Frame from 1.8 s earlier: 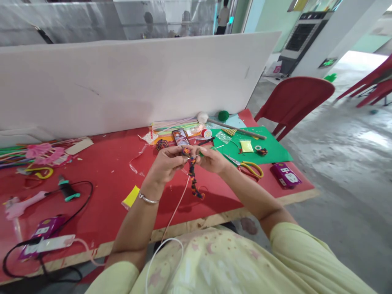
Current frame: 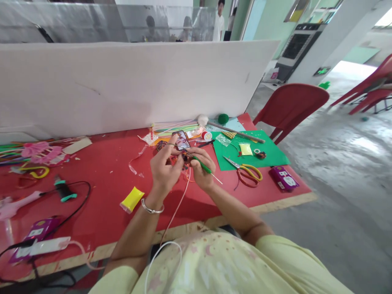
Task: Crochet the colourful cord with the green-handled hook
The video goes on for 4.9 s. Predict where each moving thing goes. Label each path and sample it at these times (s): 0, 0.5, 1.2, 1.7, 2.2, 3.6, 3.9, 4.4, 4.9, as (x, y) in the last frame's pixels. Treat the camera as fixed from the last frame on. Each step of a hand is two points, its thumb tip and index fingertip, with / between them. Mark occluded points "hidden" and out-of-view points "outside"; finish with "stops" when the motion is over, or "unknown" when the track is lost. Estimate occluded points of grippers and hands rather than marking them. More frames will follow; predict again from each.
green-handled crochet hook: (205, 168) (209, 156) (211, 161) (207, 158) (208, 160) (214, 172) (218, 169) (224, 162) (215, 163)
colourful crocheted cord: (186, 163) (187, 167) (185, 155) (181, 157) (185, 161) (192, 173) (186, 170) (188, 172) (193, 163)
left hand: (181, 154)/(180, 140) (180, 155)/(183, 154) (187, 155)/(184, 138) (187, 156)/(182, 141) (185, 158)/(185, 143) (191, 158)/(192, 144) (188, 159)/(190, 144) (189, 161)/(193, 146) (193, 153)/(182, 132)
right hand: (192, 162)/(187, 156) (196, 149)/(188, 155) (204, 148)/(193, 154) (198, 150)/(190, 156) (204, 153)/(190, 160) (199, 172)/(196, 162) (202, 170)/(197, 161) (209, 163)/(202, 164) (201, 154)/(193, 159)

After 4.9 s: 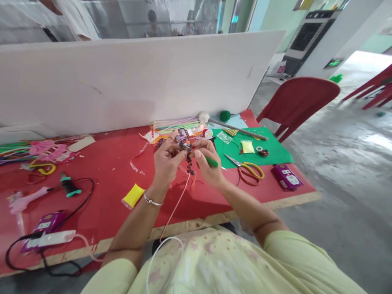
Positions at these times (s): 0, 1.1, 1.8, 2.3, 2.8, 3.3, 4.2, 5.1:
green-handled crochet hook: (211, 162) (200, 172) (207, 165) (202, 161) (197, 157) (204, 158) (216, 169) (211, 167)
colourful crocheted cord: (189, 162) (180, 154) (185, 153) (184, 158) (181, 159) (182, 171) (182, 170) (188, 164)
left hand: (189, 151)/(178, 130) (178, 154)/(173, 132) (188, 151)/(174, 126) (185, 147)/(166, 126) (184, 150)/(163, 125) (181, 155)/(175, 129) (185, 159)/(186, 134) (188, 154)/(183, 133)
right hand: (196, 153)/(189, 157) (187, 161)/(182, 162) (194, 154)/(189, 157) unknown

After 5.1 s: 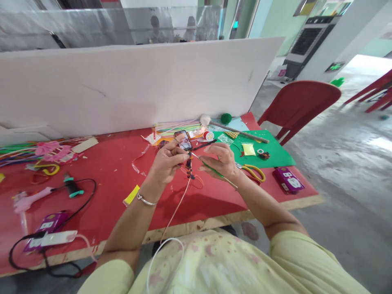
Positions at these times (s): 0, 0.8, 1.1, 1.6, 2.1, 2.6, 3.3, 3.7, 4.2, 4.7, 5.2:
green-handled crochet hook: (213, 169) (206, 169) (211, 167) (219, 167) (215, 159) (208, 161) (208, 155) (209, 151) (207, 151) (208, 160) (209, 170)
colourful crocheted cord: (189, 166) (192, 166) (187, 171) (186, 172) (196, 166) (189, 167) (190, 154) (189, 166) (191, 165) (191, 167) (189, 165)
left hand: (190, 156)/(185, 135) (190, 156)/(184, 134) (189, 157)/(185, 139) (190, 160)/(191, 141) (194, 155)/(190, 136) (190, 153)/(181, 136) (192, 154)/(186, 140) (189, 156)/(186, 143) stops
right hand: (198, 169)/(198, 162) (194, 170)/(193, 158) (198, 171)/(196, 159) (205, 169)/(201, 163) (203, 150)/(196, 155) (201, 153)/(191, 157) (205, 144)/(195, 153) (202, 139)/(197, 152) (196, 145)/(192, 153) (196, 145)/(193, 153) (195, 161)/(192, 158)

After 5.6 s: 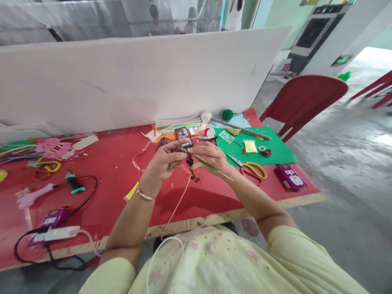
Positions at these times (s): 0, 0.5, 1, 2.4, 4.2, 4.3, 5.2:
green-handled crochet hook: (209, 166) (206, 156) (211, 161) (213, 155) (212, 161) (212, 160) (214, 150)
colourful crocheted cord: (190, 165) (186, 168) (190, 160) (194, 170) (198, 156) (197, 159) (195, 166)
left hand: (188, 157)/(188, 142) (189, 162)/(192, 151) (193, 154)/(189, 143) (194, 159)/(195, 148) (198, 154)/(196, 144) (198, 159)/(199, 151) (194, 163)/(194, 156)
right hand: (192, 168)/(188, 158) (198, 151)/(193, 158) (197, 153)/(193, 157) (203, 150)/(195, 154) (206, 155)/(198, 157) unknown

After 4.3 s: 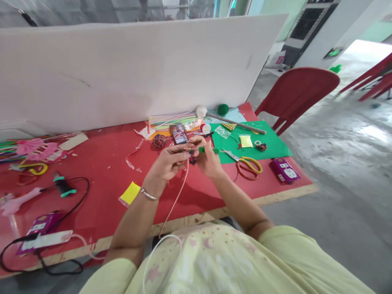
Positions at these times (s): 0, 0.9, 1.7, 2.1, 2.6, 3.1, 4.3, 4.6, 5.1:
green-handled crochet hook: (209, 157) (210, 146) (197, 132) (185, 112) (184, 112) (184, 112) (188, 115) (190, 115) (194, 117)
colourful crocheted cord: (192, 156) (191, 164) (191, 153) (181, 134) (181, 133) (181, 134) stops
left hand: (194, 156)/(195, 147) (190, 161)/(190, 153) (182, 139)/(181, 138) (181, 127)/(177, 132) (182, 125)/(178, 130) (181, 126)/(177, 132) (182, 128)/(181, 133) stops

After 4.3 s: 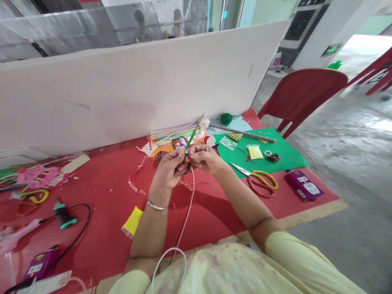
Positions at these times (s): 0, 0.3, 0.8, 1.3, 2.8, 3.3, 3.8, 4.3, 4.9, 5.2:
green-handled crochet hook: (192, 137) (194, 138) (199, 140) (209, 151) (217, 173) (223, 175) (206, 196) (219, 197) (216, 190) (221, 194)
colourful crocheted cord: (186, 161) (186, 162) (186, 163) (191, 163) (191, 201) (191, 192) (184, 198) (185, 201) (192, 191) (193, 201)
left hand: (187, 153)/(185, 157) (187, 153)/(186, 158) (189, 153)/(186, 156) (189, 156)/(189, 159) (190, 191)/(187, 189) (188, 184)/(188, 174) (189, 183)/(183, 165) (184, 188)/(184, 174) (189, 178)/(185, 160) (188, 190)/(192, 174)
right hand: (190, 156)/(192, 157) (190, 157)/(193, 158) (188, 156)/(193, 159) (194, 150)/(192, 154) (201, 174)/(197, 180) (200, 175)/(202, 185) (191, 188)/(186, 184) (202, 198)/(192, 197) (198, 182)/(190, 183) (202, 191)/(192, 190)

